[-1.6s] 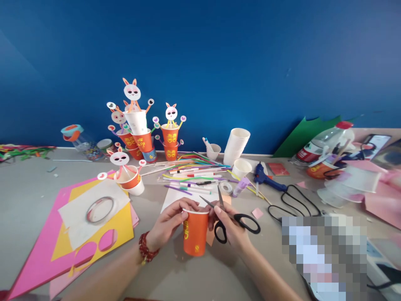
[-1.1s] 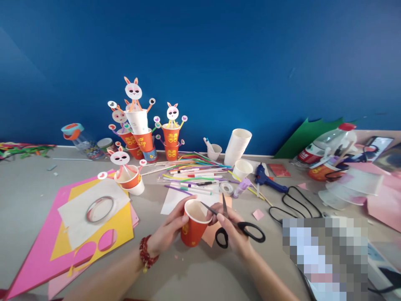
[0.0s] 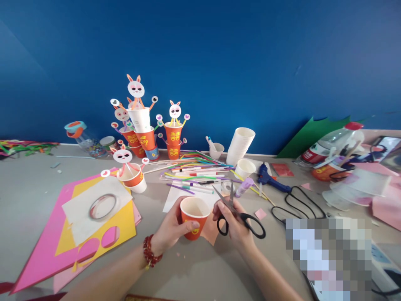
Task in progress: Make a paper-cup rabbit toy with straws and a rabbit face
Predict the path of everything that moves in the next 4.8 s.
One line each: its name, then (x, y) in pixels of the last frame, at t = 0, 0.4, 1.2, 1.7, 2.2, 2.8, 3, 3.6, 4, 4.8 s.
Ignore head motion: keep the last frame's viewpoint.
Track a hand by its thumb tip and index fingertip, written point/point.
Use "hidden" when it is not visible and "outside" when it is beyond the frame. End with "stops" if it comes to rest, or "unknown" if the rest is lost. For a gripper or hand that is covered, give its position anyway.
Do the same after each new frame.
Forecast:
red paper cup with gold print: (194, 218) (192, 217) (191, 218) (191, 217) (192, 218) (191, 216) (192, 217) (193, 221) (194, 226) (195, 216)
black-handled scissors: (234, 212) (232, 215) (231, 216) (229, 219) (230, 217) (229, 217) (228, 218) (231, 220) (227, 223) (228, 231)
left hand: (199, 223)/(195, 200) (198, 222)/(192, 199) (197, 221)/(191, 202) (197, 220)/(190, 201) (198, 221)/(192, 202) (198, 221)/(190, 200) (197, 224)/(191, 201) (191, 221)/(195, 203) (191, 217)/(194, 194) (190, 207)/(191, 209)
right hand: (219, 203)/(218, 211) (218, 205)/(216, 210) (213, 208)/(213, 209) (211, 214)/(210, 212) (211, 214)/(213, 216) (208, 217)/(211, 210) (206, 219)/(209, 210) (210, 218)/(208, 204) (207, 219)/(207, 222) (211, 219)/(206, 222)

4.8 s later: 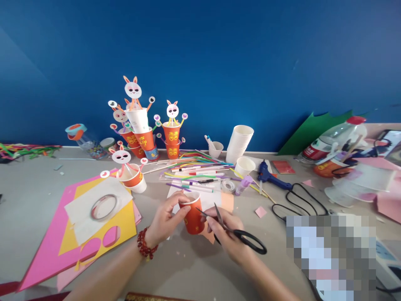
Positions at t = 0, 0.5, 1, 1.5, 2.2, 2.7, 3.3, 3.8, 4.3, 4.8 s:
red paper cup with gold print: (194, 214) (193, 213) (192, 208) (192, 210) (187, 199) (192, 205) (200, 192) (199, 187) (200, 187) (197, 204)
black-handled scissors: (226, 229) (224, 230) (222, 234) (224, 233) (224, 223) (227, 236) (232, 224) (234, 212) (230, 212) (231, 223)
left hand: (188, 206)/(190, 207) (189, 209)/(192, 209) (190, 208)/(194, 209) (190, 209)/(194, 211) (190, 211)/(197, 210) (196, 205)/(198, 211) (204, 196)/(205, 204) (204, 195)/(207, 202) (205, 196)/(211, 199) (203, 195)/(204, 203)
right hand: (210, 217)/(205, 220) (208, 218)/(202, 221) (207, 221)/(201, 222) (207, 218)/(202, 224) (208, 210)/(203, 221) (209, 218)/(202, 218) (215, 210)/(209, 210) (218, 200)/(213, 207) (219, 197)/(212, 205) (214, 209)/(208, 209)

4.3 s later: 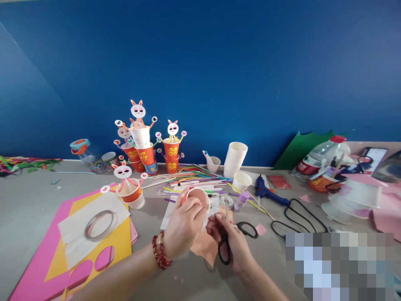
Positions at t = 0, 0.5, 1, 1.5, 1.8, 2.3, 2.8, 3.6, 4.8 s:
red paper cup with gold print: (198, 203) (196, 220) (196, 207) (197, 205) (197, 222) (198, 203) stops
black-handled scissors: (228, 229) (230, 241) (228, 236) (227, 229) (229, 245) (230, 228) (233, 231) stops
left hand: (203, 213)/(209, 216) (201, 211)/(202, 219) (200, 212)/(202, 218) (204, 213)/(209, 216) (202, 211)/(203, 217) (205, 211)/(212, 211) (205, 212)/(213, 211) stops
right hand: (217, 213)/(210, 222) (213, 225)/(207, 226) (212, 222)/(208, 227) (217, 213)/(209, 221) (213, 227)/(207, 225) (219, 213)/(213, 219) stops

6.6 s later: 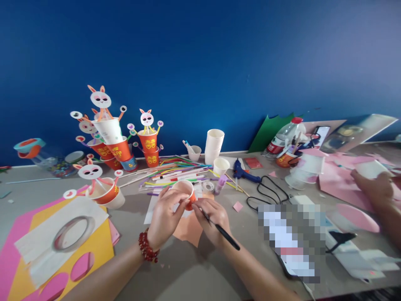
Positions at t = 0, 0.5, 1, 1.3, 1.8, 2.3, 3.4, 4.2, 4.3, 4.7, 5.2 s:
red paper cup with gold print: (185, 195) (183, 192) (181, 192) (182, 191) (191, 192) (188, 198) (184, 205) (193, 194) (195, 193) (192, 188) (194, 188)
black-handled scissors: (211, 222) (213, 215) (213, 217) (212, 212) (222, 213) (217, 213) (216, 217) (216, 220) (214, 223) (217, 218) (213, 226)
left hand: (187, 199)/(191, 201) (186, 203)/(195, 201) (186, 201)/(194, 200) (188, 203)/(196, 198) (180, 198)/(178, 179) (181, 196)/(187, 196) (186, 206)/(185, 201) (188, 205)/(188, 211) (187, 205)/(189, 210) (189, 208)/(195, 210) (189, 203)/(189, 208)
right hand: (195, 206)/(190, 209) (198, 201)/(192, 209) (196, 203)/(191, 211) (198, 199)/(193, 209) (204, 197)/(199, 204) (199, 199)/(196, 208) (196, 203)/(195, 214) (197, 206)/(194, 216) (197, 208)/(194, 216) (200, 204)/(197, 215) (197, 208)/(193, 215)

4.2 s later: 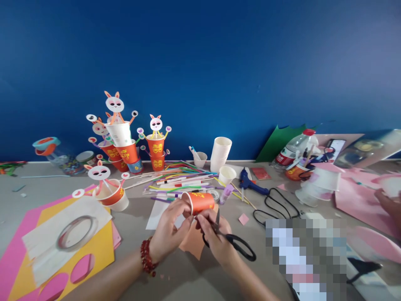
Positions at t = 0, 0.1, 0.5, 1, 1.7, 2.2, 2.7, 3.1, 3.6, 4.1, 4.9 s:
red paper cup with gold print: (198, 203) (200, 201) (196, 196) (198, 196) (192, 199) (189, 201) (184, 206) (182, 210) (183, 206) (176, 218) (187, 222)
black-handled scissors: (221, 232) (219, 236) (221, 230) (218, 239) (216, 237) (219, 232) (214, 245) (217, 229) (217, 237) (216, 241) (220, 227)
left hand: (192, 214)/(191, 220) (191, 214)/(192, 219) (192, 217)/(199, 220) (193, 212)/(192, 217) (189, 215)/(187, 187) (193, 216)/(188, 193) (191, 220)/(195, 201) (194, 224)/(190, 197) (170, 198)/(189, 193) (173, 209)/(188, 195) (189, 228)/(201, 205)
right hand: (201, 216)/(198, 226) (201, 218)/(198, 226) (204, 213)/(200, 225) (201, 218)/(197, 225) (198, 222)/(200, 235) (202, 217)/(201, 230) (198, 230)/(195, 237) (198, 217)/(197, 229) (201, 221)/(202, 232) (199, 221)/(196, 230) (201, 214)/(201, 228)

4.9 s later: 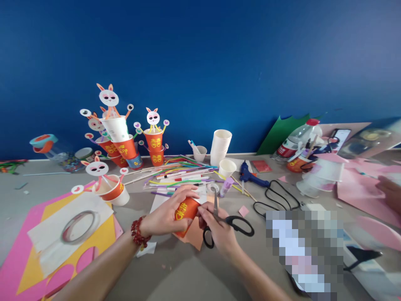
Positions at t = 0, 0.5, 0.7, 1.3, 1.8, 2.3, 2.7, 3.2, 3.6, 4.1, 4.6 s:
red paper cup with gold print: (186, 215) (179, 223) (179, 217) (188, 202) (183, 205) (186, 207) (185, 213) (187, 206) (188, 205) (191, 219) (194, 202)
black-handled scissors: (219, 220) (216, 238) (219, 225) (225, 217) (221, 221) (221, 238) (219, 216) (218, 235) (218, 218) (225, 224) (223, 216)
left hand: (189, 221)/(200, 199) (182, 229)/(199, 207) (184, 213)/(196, 193) (172, 200)/(187, 181) (187, 220)/(191, 190) (188, 200)/(191, 200) (194, 232)/(194, 198) (192, 201)/(192, 200) (196, 220)/(193, 193) (180, 193)/(190, 177) (181, 211)/(187, 176)
right hand: (201, 207)/(201, 221) (197, 220)/(200, 232) (200, 212)/(202, 223) (208, 201)/(206, 212) (210, 207)/(210, 225) (197, 226)/(206, 232) (207, 201)/(208, 226) (194, 221)/(204, 230) (206, 205)/(208, 223) (211, 208)/(213, 222) (213, 202)/(208, 224)

